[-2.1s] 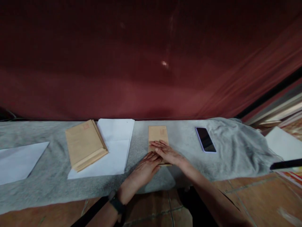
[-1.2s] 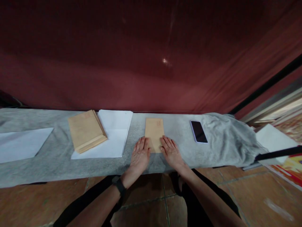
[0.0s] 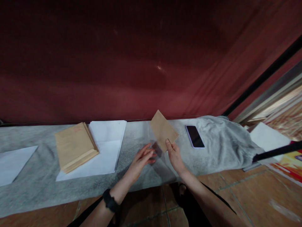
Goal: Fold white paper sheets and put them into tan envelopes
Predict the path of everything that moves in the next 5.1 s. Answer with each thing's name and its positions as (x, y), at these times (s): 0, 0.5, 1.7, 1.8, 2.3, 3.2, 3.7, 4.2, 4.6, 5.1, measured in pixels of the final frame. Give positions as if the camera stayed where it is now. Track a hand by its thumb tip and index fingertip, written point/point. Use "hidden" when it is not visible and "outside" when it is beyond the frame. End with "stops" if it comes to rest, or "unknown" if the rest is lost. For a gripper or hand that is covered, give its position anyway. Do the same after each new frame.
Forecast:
tan envelope: (163, 130) (154, 139) (151, 141) (151, 141) (152, 142) stops
left hand: (151, 151)/(150, 144) (152, 156)/(145, 144) (154, 152)/(155, 144) (156, 147)/(156, 138) (161, 144)/(160, 136) (165, 174)/(166, 158) (163, 183)/(161, 163) (166, 177)/(162, 160) stops
right hand: (166, 141)/(160, 138) (162, 149)/(155, 147) (156, 169)/(150, 168) (156, 167)/(151, 169) (158, 165)/(153, 169) (163, 147)/(157, 149) (156, 168)/(154, 153) (158, 158)/(157, 146) (154, 143)/(155, 135) (156, 149)/(155, 140)

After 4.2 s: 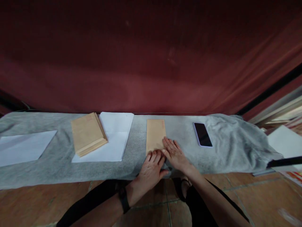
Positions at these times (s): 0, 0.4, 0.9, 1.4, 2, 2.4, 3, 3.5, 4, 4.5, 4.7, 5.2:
tan envelope: (156, 137) (156, 137) (156, 137) (156, 136) (156, 128) (157, 129) (159, 137) stops
left hand: (169, 171)/(166, 155) (171, 174)/(168, 155) (170, 171)/(167, 155) (159, 156)/(162, 152) (159, 143)/(162, 142) (154, 142)/(149, 143) (153, 151)/(151, 147) (162, 144)/(161, 135) (166, 134)/(166, 126) (166, 150)/(168, 142) (163, 157)/(166, 147) (155, 153)/(155, 142)
right hand: (163, 151)/(162, 141) (160, 137)/(161, 129) (161, 143)/(160, 134) (175, 138)/(168, 141) (175, 133)/(169, 137) (162, 143)/(161, 139) (170, 150)/(167, 143) (170, 150)/(170, 142) (169, 151)/(169, 143) (170, 150)/(169, 144) (170, 151)/(169, 145) (163, 158)/(160, 154)

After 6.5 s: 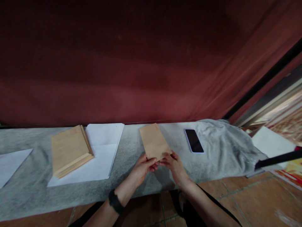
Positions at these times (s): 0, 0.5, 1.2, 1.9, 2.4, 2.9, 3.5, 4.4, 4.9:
tan envelope: (155, 142) (155, 145) (164, 140) (178, 143) stops
white paper sheet: (98, 152) (98, 152) (98, 152) (98, 152) (98, 152) (96, 152) (97, 153) (144, 155) (143, 154)
left hand: (158, 160)/(156, 158) (156, 162)/(156, 159) (166, 159)/(164, 152) (192, 154)/(191, 148) (166, 156)/(168, 153) (113, 154)/(106, 152) (110, 151)/(110, 155) (136, 153)/(132, 144) (141, 158)/(140, 146)
right hand: (163, 154)/(162, 154) (161, 160)/(160, 149) (169, 152)/(165, 144) (170, 152)/(165, 149) (169, 153)/(166, 152) (163, 153)/(160, 151) (158, 153)/(155, 150) unknown

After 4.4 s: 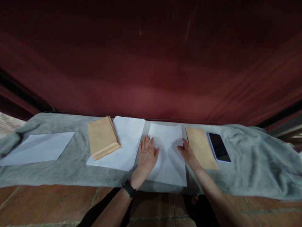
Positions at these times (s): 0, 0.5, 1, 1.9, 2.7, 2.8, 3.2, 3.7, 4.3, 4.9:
left hand: (156, 149)/(153, 139) (160, 155)/(160, 142) (156, 154)/(150, 143) (158, 152)/(155, 143) (158, 135)/(154, 128) (157, 135)/(153, 128) (158, 140)/(156, 131) (159, 145)/(154, 136) (162, 160)/(164, 148) (147, 149)/(147, 140)

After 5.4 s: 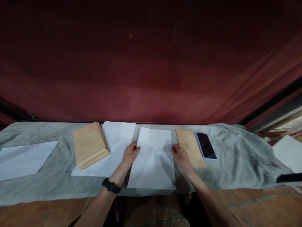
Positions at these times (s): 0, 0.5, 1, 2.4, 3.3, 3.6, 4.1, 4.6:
white paper sheet: (154, 155) (154, 145) (156, 125) (156, 147) stops
left hand: (141, 147)/(140, 148) (140, 141)/(135, 146) (137, 131)/(132, 137) (154, 148)/(154, 138) (150, 147)/(146, 137) (159, 159)/(162, 147) (160, 162)/(157, 149) (161, 163)/(154, 149)
right hand: (173, 149)/(171, 148) (172, 142)/(174, 147) (180, 132)/(180, 136) (155, 145)/(155, 138) (164, 145)/(168, 137) (156, 151)/(156, 142) (161, 153)/(163, 143) (164, 154)/(168, 143)

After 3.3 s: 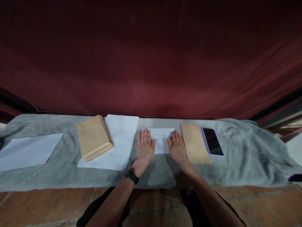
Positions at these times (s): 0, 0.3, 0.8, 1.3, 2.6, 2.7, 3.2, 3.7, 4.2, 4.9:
left hand: (153, 141)/(150, 131) (163, 153)/(165, 141) (164, 157)/(161, 144) (164, 158)/(157, 144) (148, 139)/(144, 130) (148, 139)/(143, 131) (153, 145)/(151, 134) (154, 150)/(153, 139) (149, 147)/(145, 138) (146, 141)/(142, 132)
right hand: (168, 140)/(172, 132) (160, 145)/(160, 136) (164, 148)/(166, 137) (168, 149)/(172, 138) (165, 138)/(172, 130) (166, 138)/(173, 131) (164, 143)/(168, 133) (161, 150)/(164, 139) (166, 150)/(171, 138) (155, 157)/(157, 143)

